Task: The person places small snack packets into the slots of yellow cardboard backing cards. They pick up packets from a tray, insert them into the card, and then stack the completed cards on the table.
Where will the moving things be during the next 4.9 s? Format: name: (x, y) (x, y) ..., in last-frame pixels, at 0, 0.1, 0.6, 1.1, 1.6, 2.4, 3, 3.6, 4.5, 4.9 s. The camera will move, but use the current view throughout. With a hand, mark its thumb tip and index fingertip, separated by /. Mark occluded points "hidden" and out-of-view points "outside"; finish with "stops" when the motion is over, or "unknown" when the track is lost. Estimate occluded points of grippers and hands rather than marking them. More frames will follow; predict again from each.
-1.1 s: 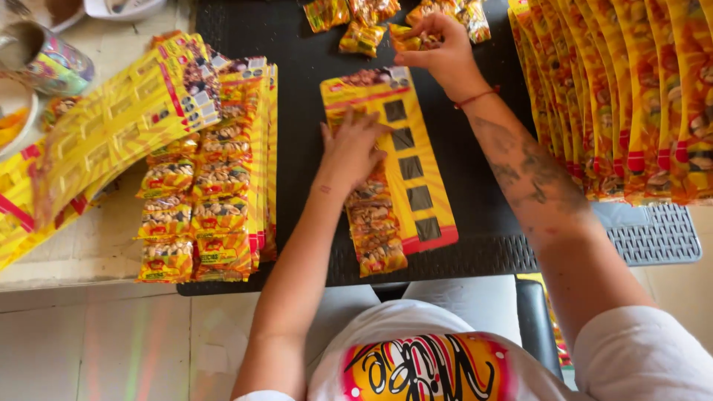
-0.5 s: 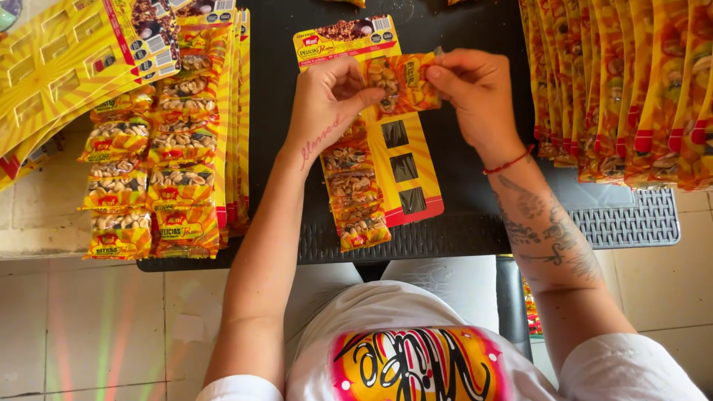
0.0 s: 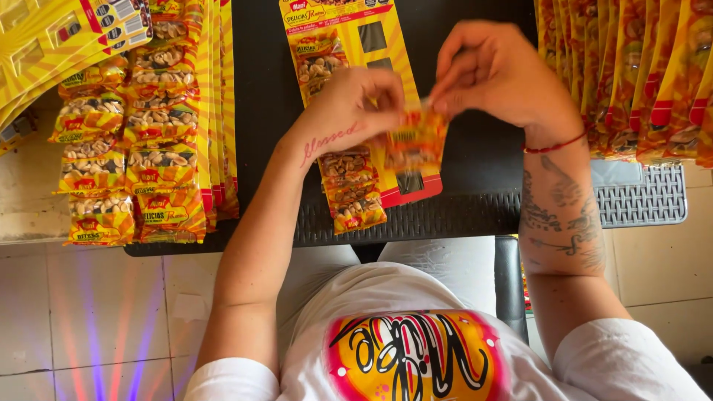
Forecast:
orange snack packet: (414, 139) (419, 185) (417, 190) (412, 206) stops
orange snack packet: hidden hidden hidden hidden (389, 42) (401, 145) (403, 158) stops
orange snack packet: hidden hidden hidden hidden hidden hidden outside (407, 33) (397, 117) (401, 121)
left hand: (404, 119)/(398, 121) (405, 161)/(400, 166) (404, 160)/(384, 153) (450, 174)/(412, 167) (400, 71)/(380, 61) (377, 130)/(366, 126) (378, 37)/(372, 12) (398, 58)/(387, 19) (379, 89)/(375, 86) (415, 111)/(409, 99)
right hand: (435, 111)/(440, 80) (437, 156)/(430, 127) (415, 140)/(410, 119) unknown

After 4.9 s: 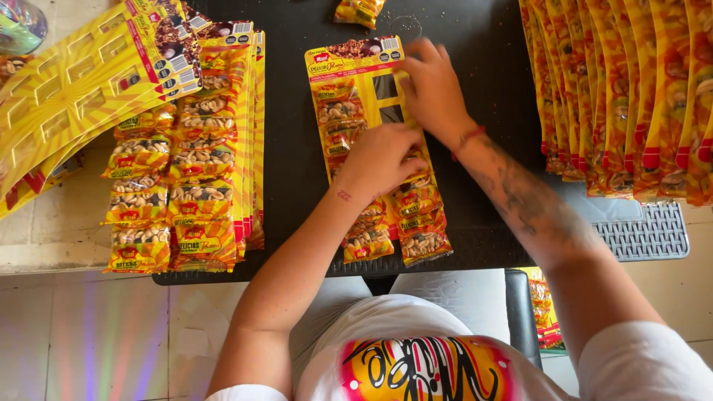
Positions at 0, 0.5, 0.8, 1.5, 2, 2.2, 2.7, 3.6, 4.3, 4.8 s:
orange snack packet: (359, 11) (384, 22) (404, 78) (394, 131) stops
orange snack packet: hidden outside outside outside outside outside (379, 77) (376, 90) (379, 92) (385, 94)
left hand: (421, 157)/(415, 147) (380, 85)/(361, 57) (395, 96)/(383, 87) (381, 109)/(383, 98) (411, 129)/(400, 119) (414, 140)/(404, 117) (389, 96)/(370, 74) (362, 75)/(364, 64) (336, 72)/(333, 67) (328, 67)/(302, 54)
right hand: (404, 80)/(395, 72) (386, 36)/(412, 30) (418, 85)/(430, 68) (405, 110)/(413, 99) (411, 50)/(395, 42) (386, 24)/outside (393, 55)/(396, 50) (386, 76)/(398, 63) (393, 62)/(395, 57) (384, 41)/(410, 28)

